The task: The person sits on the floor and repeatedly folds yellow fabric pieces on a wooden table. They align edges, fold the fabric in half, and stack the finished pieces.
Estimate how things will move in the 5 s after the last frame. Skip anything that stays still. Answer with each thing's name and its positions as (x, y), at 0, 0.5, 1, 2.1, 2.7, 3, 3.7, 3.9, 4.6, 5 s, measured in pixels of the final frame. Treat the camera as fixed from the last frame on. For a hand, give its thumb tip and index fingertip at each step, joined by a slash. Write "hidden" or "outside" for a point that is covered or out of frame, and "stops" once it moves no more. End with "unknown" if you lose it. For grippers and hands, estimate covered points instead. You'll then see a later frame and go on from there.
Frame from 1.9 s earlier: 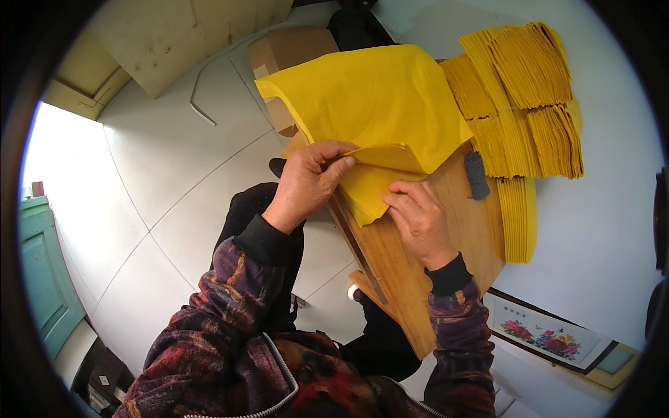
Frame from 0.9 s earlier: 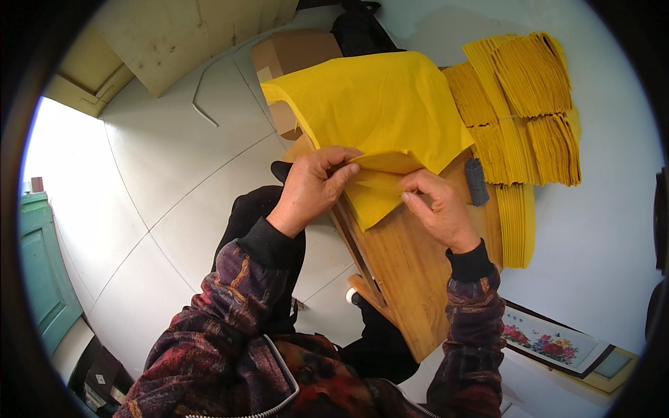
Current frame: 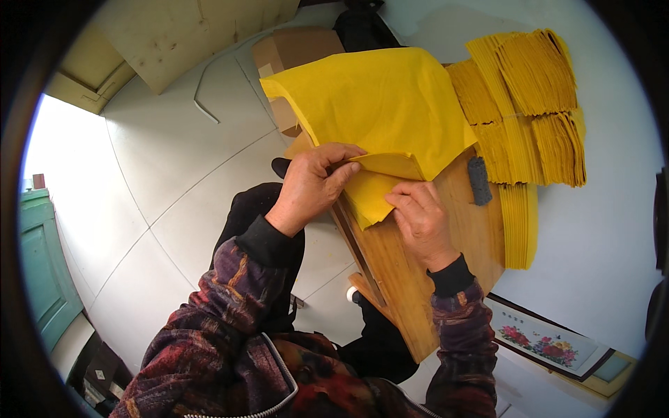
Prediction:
right hand: (396, 209)/(392, 197) (402, 205)/(400, 198) (403, 201)/(403, 196) (417, 174)/(421, 171) (390, 215)/(386, 200) (393, 211)/(390, 200) (395, 207)/(395, 200) (395, 207)/(394, 201) (397, 204)/(396, 200) (413, 181)/(416, 181)

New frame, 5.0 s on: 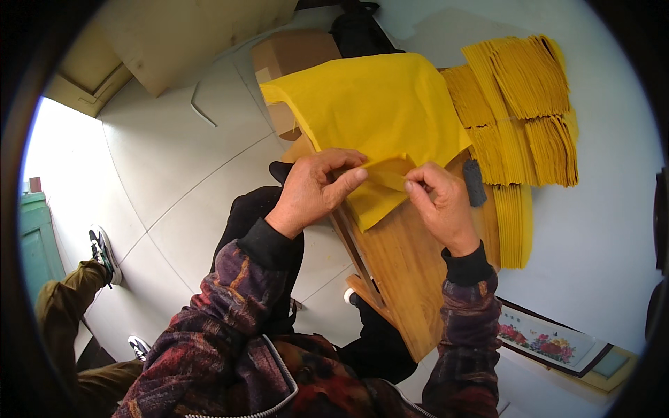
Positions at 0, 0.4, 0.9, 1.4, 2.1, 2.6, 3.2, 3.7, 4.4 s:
bunch of yellow fabric sheets: (371, 113) (371, 114) (372, 114) (373, 114) (385, 115) (375, 114) stops
right hand: (411, 184)/(413, 184) (395, 215)/(395, 203) (381, 223)/(377, 208) (382, 218)/(384, 212) (467, 192)/(474, 187) (473, 190)/(475, 191) (391, 216)/(384, 198) (397, 209)/(398, 202) (401, 205)/(403, 199)

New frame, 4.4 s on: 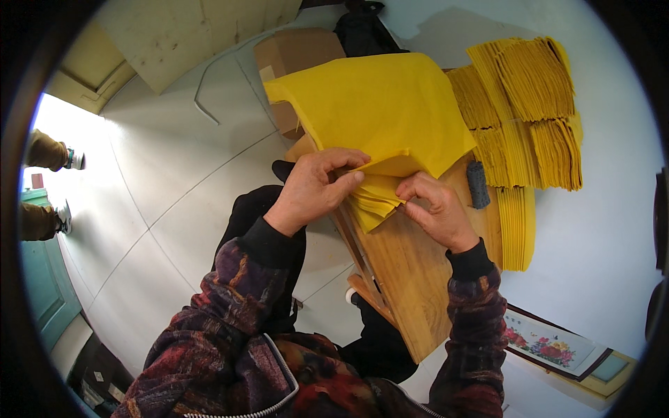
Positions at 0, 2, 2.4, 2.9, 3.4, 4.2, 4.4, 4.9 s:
left hand: (357, 176)/(363, 164) (361, 175)/(364, 163) (342, 191)/(369, 167) (352, 178)/(364, 164) (360, 168)/(360, 160) (348, 183)/(363, 171) (357, 176)/(361, 169) (359, 171)/(363, 161)

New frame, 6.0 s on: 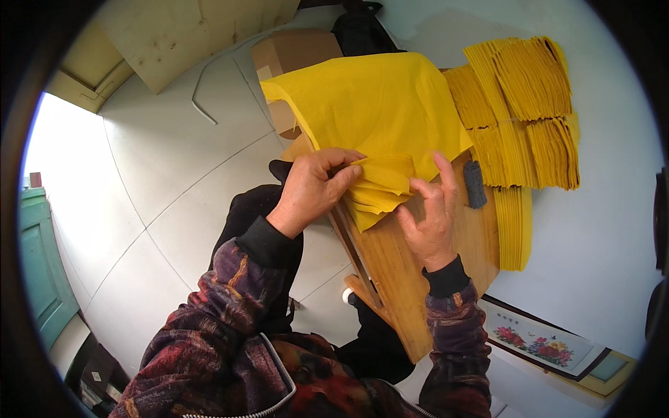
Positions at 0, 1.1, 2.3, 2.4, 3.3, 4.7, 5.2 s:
right hand: (402, 206)/(410, 187) (397, 207)/(398, 204) (390, 209)/(405, 202) (390, 210)/(407, 203) (391, 208)/(407, 200) (384, 216)/(393, 208) (390, 211)/(392, 207)

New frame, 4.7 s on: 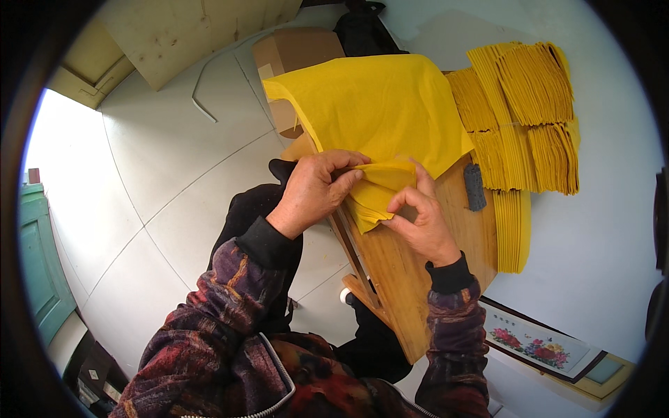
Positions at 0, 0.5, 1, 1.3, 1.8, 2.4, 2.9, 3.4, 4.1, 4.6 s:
bunch of yellow fabric sheets: (373, 116) (373, 116) (373, 116) (373, 115) (373, 115) (374, 116) (373, 116) (374, 116) (387, 115) (377, 115)
right hand: (385, 218)/(394, 210) (391, 213)/(393, 209) (389, 214)/(396, 211) (395, 210)/(402, 207) (416, 185)/(423, 184) (386, 223)/(386, 214) (387, 224)/(387, 214) (390, 215)/(389, 209) (459, 199)/(463, 196) (467, 197)/(474, 198)

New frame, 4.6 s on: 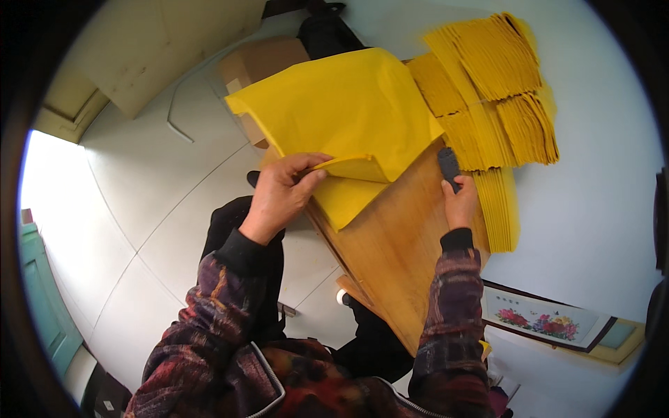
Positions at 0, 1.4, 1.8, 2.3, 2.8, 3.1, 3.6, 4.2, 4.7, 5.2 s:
bunch of yellow fabric sheets: (338, 114) (333, 116) (334, 115) (339, 118) (339, 114) (337, 117) (344, 111) (375, 158) (418, 271) (423, 275)
left hand: (320, 173)/(326, 164) (316, 184)/(328, 172) (312, 191)/(328, 174) (322, 181)/(325, 175) (325, 176)/(326, 171) (331, 203)/(329, 170) (312, 187)/(325, 165) (314, 172)/(295, 124) (330, 275)/(360, 267) (356, 313)/(390, 300)
right hand: (446, 183)/(454, 182) (370, 210)/(371, 201) (372, 209)/(372, 202) (389, 213)/(400, 193) (365, 193)/(378, 155) (372, 185)/(381, 165) (373, 181)/(372, 168) (399, 243)/(403, 236) (411, 317)/(421, 316) (416, 318)/(424, 317)

